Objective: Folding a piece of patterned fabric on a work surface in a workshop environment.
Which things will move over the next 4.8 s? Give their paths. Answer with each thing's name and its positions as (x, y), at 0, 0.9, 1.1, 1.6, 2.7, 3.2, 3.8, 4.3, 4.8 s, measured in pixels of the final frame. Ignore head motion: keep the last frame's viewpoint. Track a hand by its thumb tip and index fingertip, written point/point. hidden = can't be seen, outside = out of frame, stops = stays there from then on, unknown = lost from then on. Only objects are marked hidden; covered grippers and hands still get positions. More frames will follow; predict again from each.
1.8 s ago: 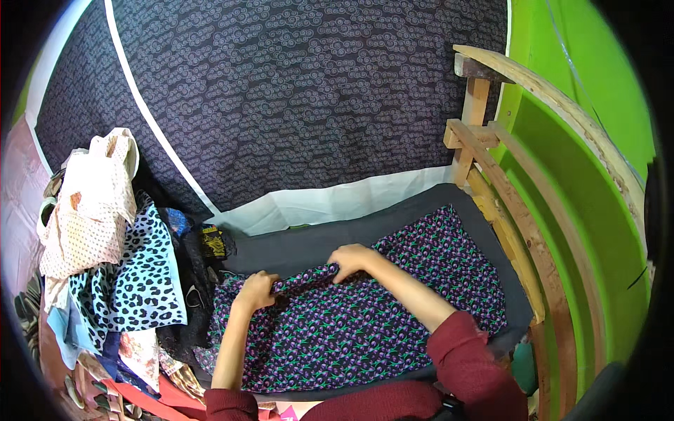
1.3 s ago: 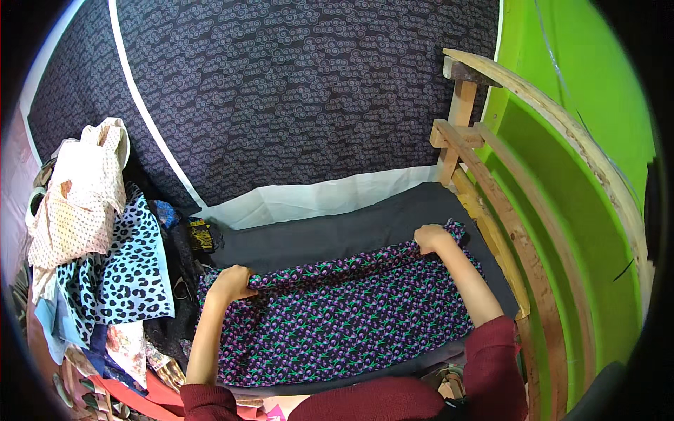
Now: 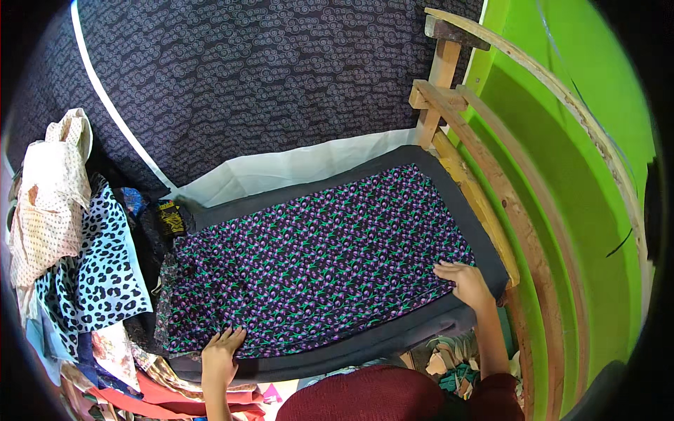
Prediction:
purple and green floral garment: (321, 268) (319, 256) (322, 255) (322, 253) (323, 254) (323, 254) (323, 254) (309, 253) (334, 257)
left hand: (235, 356)/(245, 332) (212, 255)/(203, 264) (212, 257)/(204, 266) (219, 251)/(209, 257) (296, 285)/(280, 266) (294, 271)/(284, 248) (314, 281)/(293, 250) (309, 287)/(314, 264) (238, 288)/(243, 270)
right hand: (457, 282)/(438, 271) (425, 187)/(430, 181) (423, 186)/(429, 181) (425, 187)/(431, 183) (334, 275)/(327, 254) (337, 253)/(340, 228) (416, 235)/(435, 209) (420, 246)/(401, 230) (458, 254)/(439, 236)

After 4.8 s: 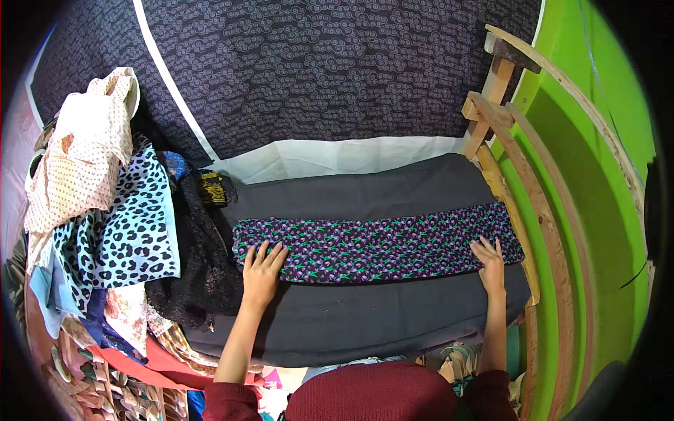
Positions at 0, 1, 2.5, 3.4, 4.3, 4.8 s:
purple and green floral garment: (374, 249) (385, 274) (374, 271) (403, 273) (405, 282) (401, 279)
left hand: (274, 266)/(283, 249) (285, 285)/(275, 263) (316, 302)/(319, 303) (337, 325)/(344, 287) (343, 337)/(353, 301) (334, 339)/(348, 309)
right hand: (487, 264)/(473, 244) (329, 302)/(323, 276) (302, 313)/(324, 277) (414, 284)/(458, 271) (462, 278)/(488, 264) (464, 267)/(483, 251)

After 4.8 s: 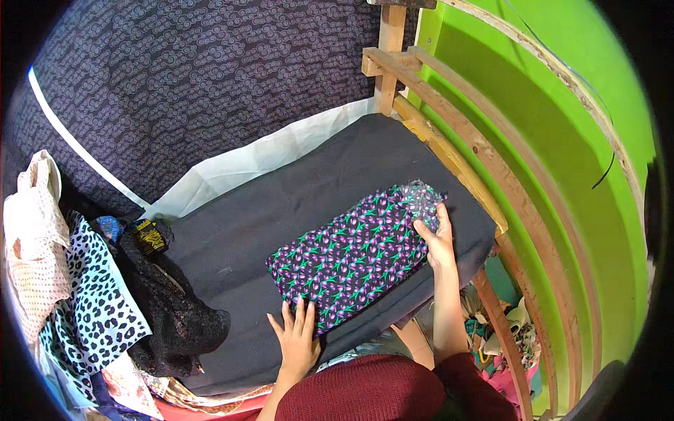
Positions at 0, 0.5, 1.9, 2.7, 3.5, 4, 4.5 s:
purple and green floral garment: (355, 256) (357, 255) (354, 259) (368, 253) (391, 248) stops
left hand: (315, 337)/(313, 304) (321, 327)/(319, 302) (313, 342)/(314, 308) (344, 315)/(349, 313) (365, 227)/(354, 217) (369, 231)/(354, 215) (341, 213)/(339, 223)
right hand: (415, 222)/(431, 199) (440, 226)/(444, 196) (370, 285)/(373, 239) (340, 314)/(344, 280) (388, 277)/(396, 263) (430, 258)/(453, 245) (426, 248)/(437, 233)

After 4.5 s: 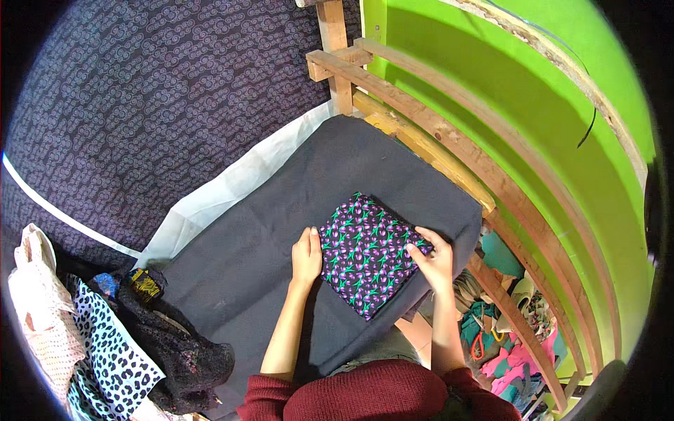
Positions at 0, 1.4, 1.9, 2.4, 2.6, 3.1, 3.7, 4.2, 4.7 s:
purple and green floral garment: (371, 254) (350, 268) (363, 260) (369, 257) (373, 254) (367, 257) stops
left hand: (314, 229)/(315, 239) (311, 277)/(324, 244) (341, 251)/(344, 237) (340, 213)/(332, 227) (345, 212)/(332, 229) (317, 237)/(315, 247) (359, 271)/(330, 241) unknown
right hand: (408, 246)/(417, 228) (380, 254)/(379, 243) (397, 293)/(394, 250) (415, 245)/(412, 232) (421, 244)/(414, 233) (418, 248)/(412, 233) (408, 250)/(410, 227) (368, 206)/(367, 189) (376, 224)/(378, 198)

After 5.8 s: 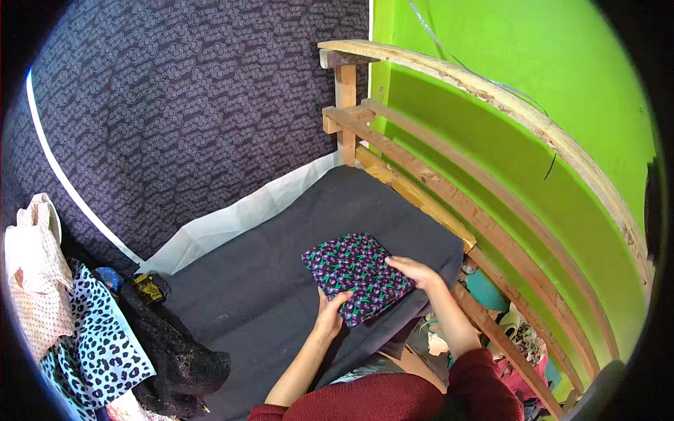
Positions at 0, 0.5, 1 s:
purple and green floral garment: (357, 276) (350, 211) (372, 122)
left hand: (353, 293)/(338, 277) (310, 232)/(325, 210) (339, 119)/(334, 117)
right hand: (389, 257)/(389, 260) (391, 214)/(391, 188) (399, 132)/(408, 115)

